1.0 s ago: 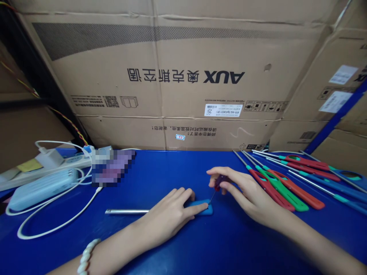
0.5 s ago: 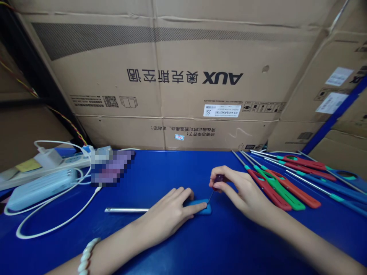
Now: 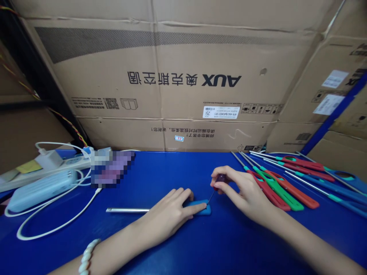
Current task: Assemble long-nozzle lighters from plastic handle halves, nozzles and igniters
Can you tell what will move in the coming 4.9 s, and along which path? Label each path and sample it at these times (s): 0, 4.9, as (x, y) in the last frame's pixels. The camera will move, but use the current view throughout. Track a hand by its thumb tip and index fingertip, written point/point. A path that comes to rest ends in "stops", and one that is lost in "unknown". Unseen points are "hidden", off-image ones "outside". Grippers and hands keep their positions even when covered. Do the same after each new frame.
blue long-nozzle lighter: (186, 206) (256, 189)
small red-handled screwdriver: (216, 186) (227, 171)
left hand: (192, 213)/(209, 206) (202, 250)/(194, 257)
right hand: (216, 181)/(213, 179) (246, 174)/(248, 176)

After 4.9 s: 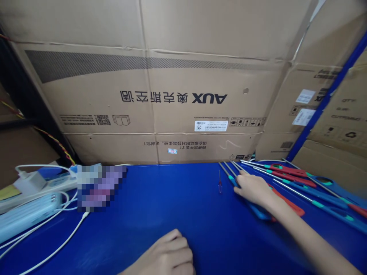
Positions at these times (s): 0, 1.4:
blue long-nozzle lighter: (248, 202) (226, 175)
left hand: outside (167, 222)/(180, 220)
right hand: (237, 186)/(240, 188) (227, 190)/(218, 189)

